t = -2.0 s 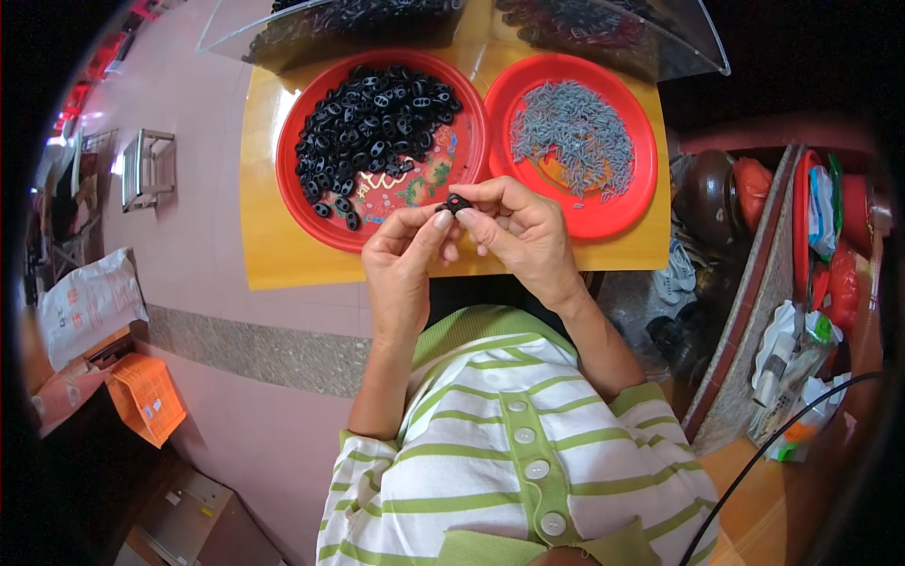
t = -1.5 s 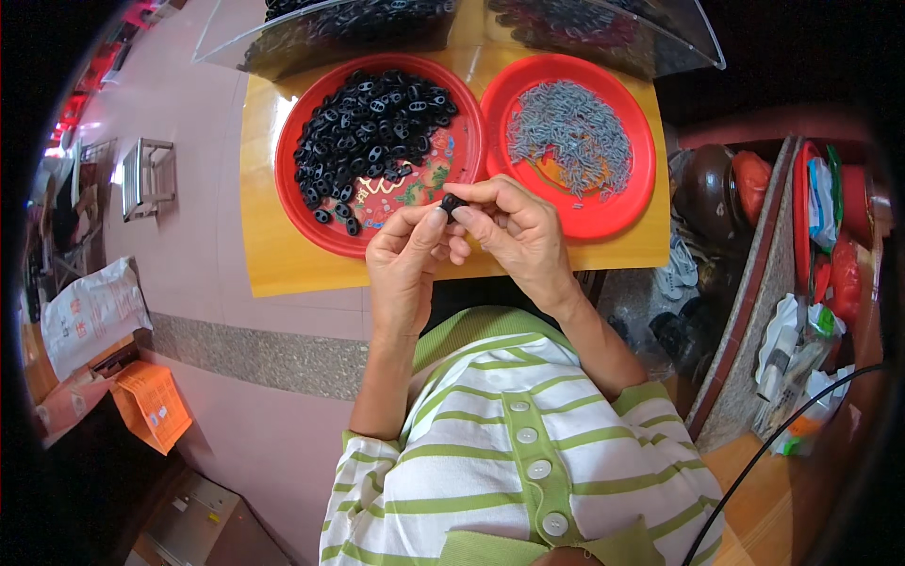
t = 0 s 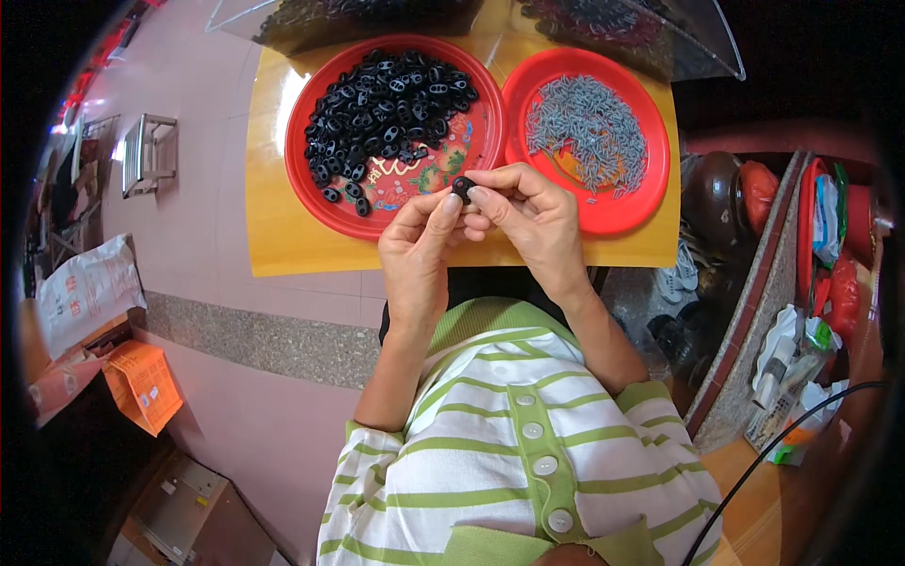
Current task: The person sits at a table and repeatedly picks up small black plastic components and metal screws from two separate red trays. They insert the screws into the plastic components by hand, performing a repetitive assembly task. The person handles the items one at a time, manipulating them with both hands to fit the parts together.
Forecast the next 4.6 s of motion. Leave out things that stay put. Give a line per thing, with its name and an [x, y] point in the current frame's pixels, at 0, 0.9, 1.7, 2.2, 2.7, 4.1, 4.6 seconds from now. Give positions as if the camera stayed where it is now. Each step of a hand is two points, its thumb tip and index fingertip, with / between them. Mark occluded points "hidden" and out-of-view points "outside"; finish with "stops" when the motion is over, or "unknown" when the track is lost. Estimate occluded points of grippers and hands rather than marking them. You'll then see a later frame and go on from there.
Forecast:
black oval plastic shell: [462, 187] [453, 202] [464, 207] [478, 217] hidden hidden hidden
small black plastic insert: hidden hidden hidden hidden [419, 152] [510, 229] [499, 228]
left hand: [449, 198]/[460, 193] [435, 208]/[429, 189] [445, 219]/[444, 193] [464, 222]/[464, 210] [401, 161]/[403, 147] [507, 235]/[508, 216] [497, 229]/[497, 223]
right hand: [482, 196]/[473, 177] [465, 224]/[466, 190] [476, 224]/[473, 201] [482, 228]/[483, 214] [703, 5]/outside [566, 180]/[572, 176] [575, 184]/[581, 181]

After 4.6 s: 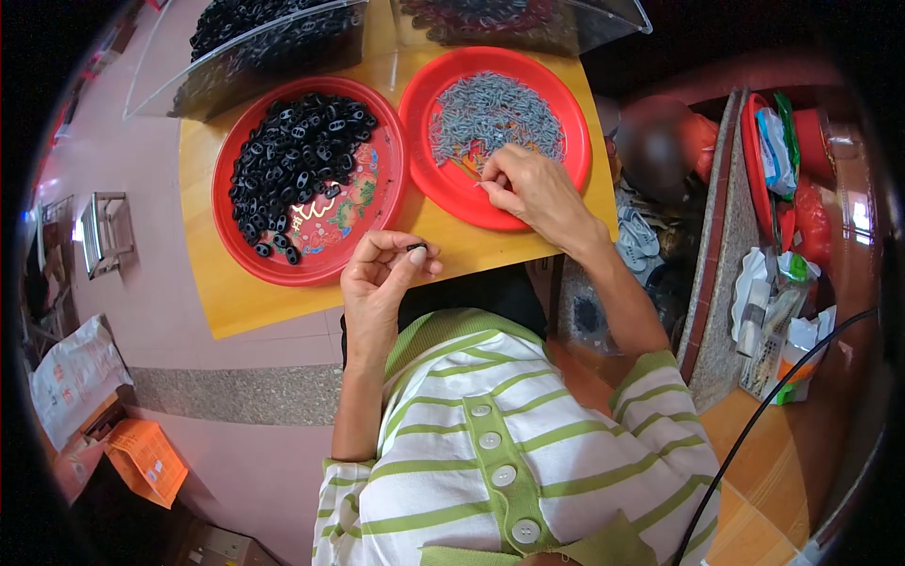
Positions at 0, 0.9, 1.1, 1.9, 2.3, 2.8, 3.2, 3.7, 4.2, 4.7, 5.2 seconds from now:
small black plastic insert: [417, 248] [414, 246] [414, 246] [415, 249] [414, 245] [409, 244] [403, 239] [385, 230] [385, 235] [335, 230] [323, 290]
small metal screw: hidden hidden hidden hidden [419, 232] [416, 243] [410, 244] [393, 228] [392, 235] [340, 230] [332, 284]
left hand: [416, 250]/[415, 243] [411, 251]/[412, 238] [398, 253]/[400, 243] [406, 254]/[416, 236] [405, 253]/[414, 240] [400, 252]/[411, 239] [400, 249]/[408, 237] [383, 243]/[385, 222] [383, 247]/[384, 225] [332, 244]/[330, 222] [322, 300]/[321, 279]
right hand: [491, 184]/[497, 179] [482, 187]/[483, 183] [490, 194]/[490, 188] [470, 199]/[464, 191] [432, 230]/[422, 220] [427, 234]/[417, 233] [419, 237]/[408, 232] [409, 223]/[404, 214] [401, 232]/[404, 227] [348, 222]/[343, 222] [282, 243]/[282, 228]

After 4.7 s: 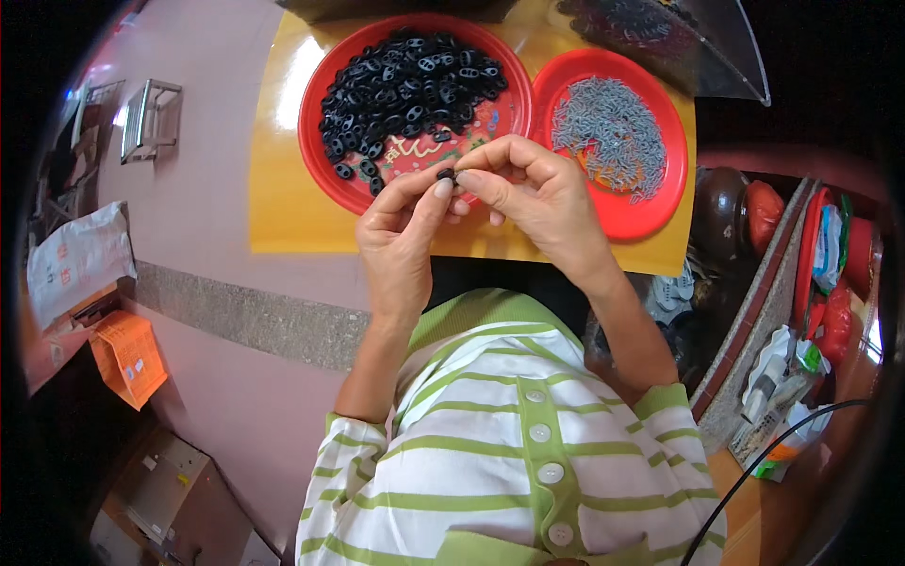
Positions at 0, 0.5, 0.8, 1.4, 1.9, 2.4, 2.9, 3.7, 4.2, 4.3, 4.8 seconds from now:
small black plastic insert: [445, 175] [409, 232] [412, 224] [453, 199] [482, 187] [479, 187] [476, 187] [486, 186] [484, 183] stops
black oval plastic shell: [369, 168] [364, 164] [390, 163] [483, 165] [517, 179] [505, 180] [498, 179] [498, 179] [495, 176] [497, 178] [486, 175]
small metal screw: [455, 177] [421, 230] [425, 220] [468, 197] [496, 186] hidden hidden hidden hidden hidden hidden
left hand: [439, 188]/[442, 165] [405, 243]/[410, 221] [407, 233]/[413, 213] [447, 204]/[455, 190] [475, 195]/[483, 181] unknown
right hand: [475, 172]/[465, 170] [368, 170]/[373, 155] [391, 169]/[392, 153] [498, 174]/[491, 158] [529, 188]/[514, 161] [516, 191]/[505, 165] [511, 192]/[500, 165] [511, 190]/[501, 169] [509, 187]/[501, 167] [512, 186]/[503, 167] [503, 185]/[495, 166]

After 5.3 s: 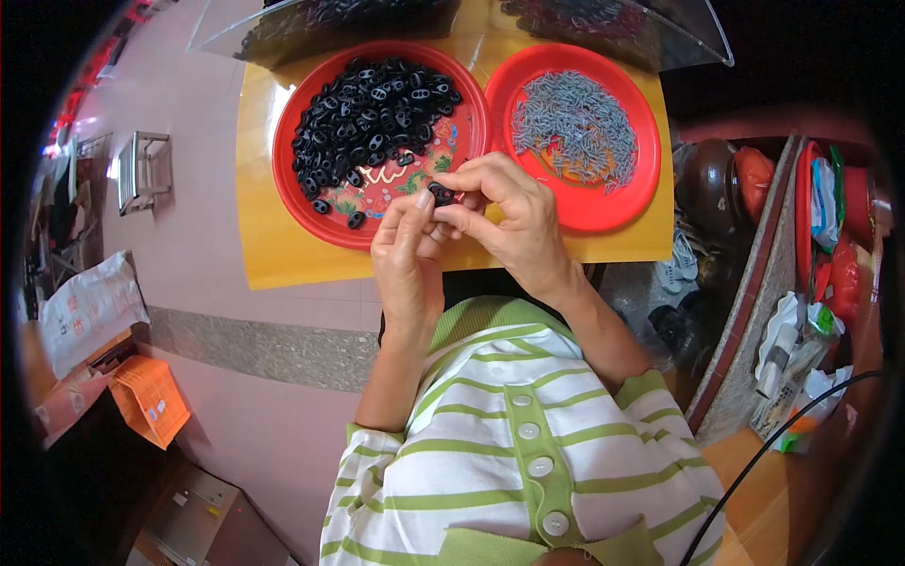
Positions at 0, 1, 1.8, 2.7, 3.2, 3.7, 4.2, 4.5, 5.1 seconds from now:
black oval plastic shell: [440, 194] [503, 111] hidden hidden hidden hidden hidden hidden hidden
small black plastic insert: [406, 160] [406, 160] [417, 173] [459, 224] [455, 227] [450, 223] [448, 215] [449, 214] [412, 221]
small metal screw: hidden hidden hidden [517, 193] [483, 210] [460, 222] [456, 219] [459, 213] [420, 223]
left hand: [418, 198]/[432, 192] [426, 180]/[423, 165] [413, 175]/[404, 167] [451, 229]/[451, 212] [447, 234]/[455, 222] [439, 231]/[450, 224] [441, 224]/[453, 220] [435, 217]/[451, 211] [407, 224]/[415, 224]
right hand: [454, 211]/[449, 180] [523, 119]/[524, 98] [556, 183]/[560, 178] [533, 200]/[526, 188] [497, 218]/[490, 202] [474, 222]/[468, 214] [469, 217]/[465, 214] [472, 210]/[465, 202] [433, 223]/[425, 217]

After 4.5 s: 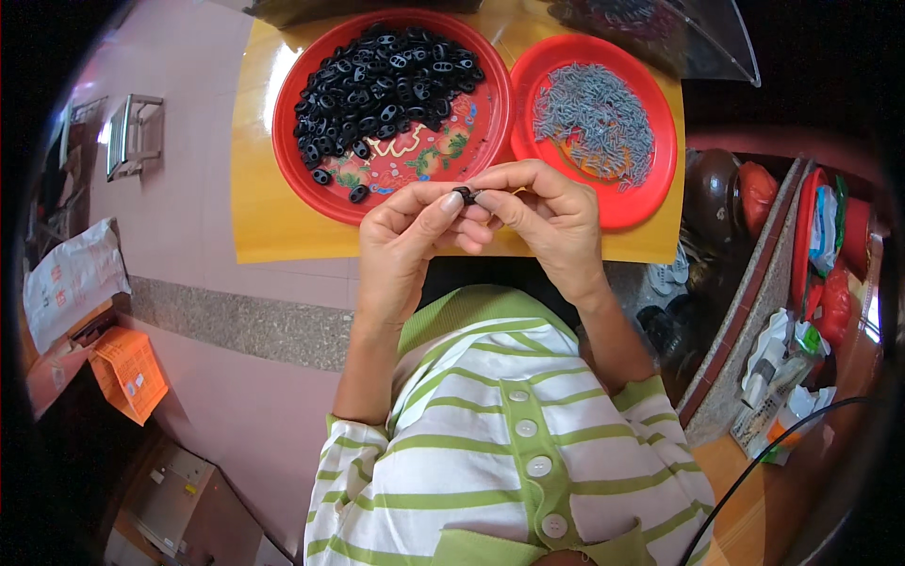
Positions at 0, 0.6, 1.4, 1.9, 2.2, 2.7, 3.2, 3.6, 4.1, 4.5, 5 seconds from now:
small black plastic insert: [465, 195] [420, 200] [436, 256] [421, 227] [442, 209] [453, 185] [452, 186] [453, 185] [460, 182] [470, 181] hidden
black oval plastic shell: [359, 194] [359, 194] [361, 199] [441, 167] [479, 170] [489, 176] [477, 179] [471, 179] [473, 177] [477, 174] [475, 183]
small metal screw: [477, 195] [431, 203] [457, 261] [438, 226] [455, 206] [467, 184] [464, 186] hidden hidden hidden hidden
left hand: [450, 197]/[466, 193] [417, 202]/[425, 203] [436, 263]/[441, 255] [422, 233]/[424, 226] [438, 214]/[443, 212] [450, 191]/[453, 187] [452, 192]/[455, 187] [453, 193]/[455, 185] [456, 190]/[465, 187] [464, 184]/[478, 184] [451, 184]/[464, 169]
right hand: [491, 194]/[484, 184] [447, 203]/[438, 196] [375, 197]/[369, 187] [447, 179]/[442, 155] [483, 182]/[477, 147] [502, 182]/[494, 166] [492, 187]/[483, 170] [489, 190]/[477, 171] [490, 188]/[479, 172] [493, 188]/[487, 163] [481, 209]/[485, 173]

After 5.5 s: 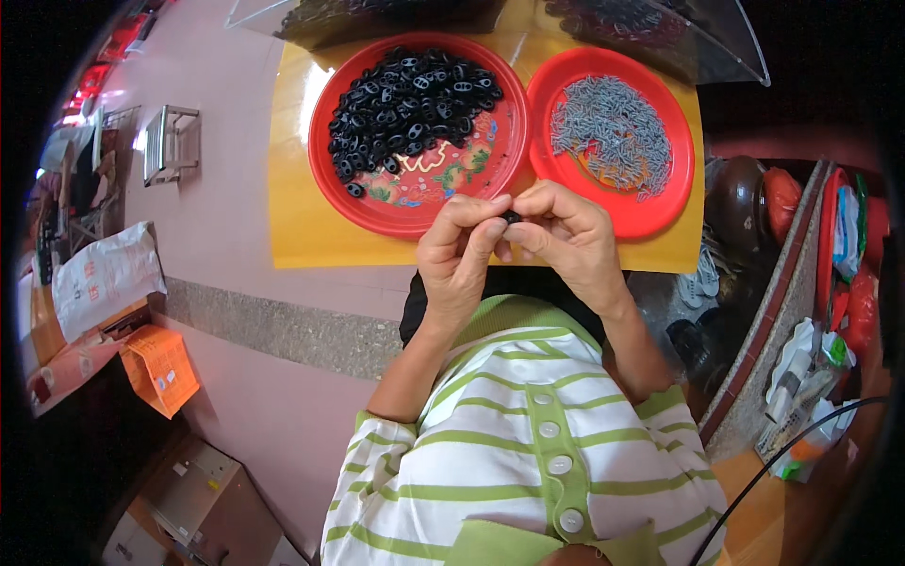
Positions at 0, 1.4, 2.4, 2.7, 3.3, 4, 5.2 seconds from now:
small metal screw: hidden hidden hidden [574, 156] [587, 171] hidden [557, 211]
left hand: [497, 224]/[501, 200] [454, 151]/[452, 140] [456, 164]/[440, 163] [450, 160]/[435, 162] [562, 187]/[564, 177] [561, 176]/[561, 172] [523, 210]/[529, 191]
right hand: [516, 231]/[514, 215] [570, 162]/[578, 156] [572, 164]/[581, 161] [583, 165]/[583, 161] [604, 169]/[596, 165] [577, 186]/[581, 179] [571, 213]/[572, 203]

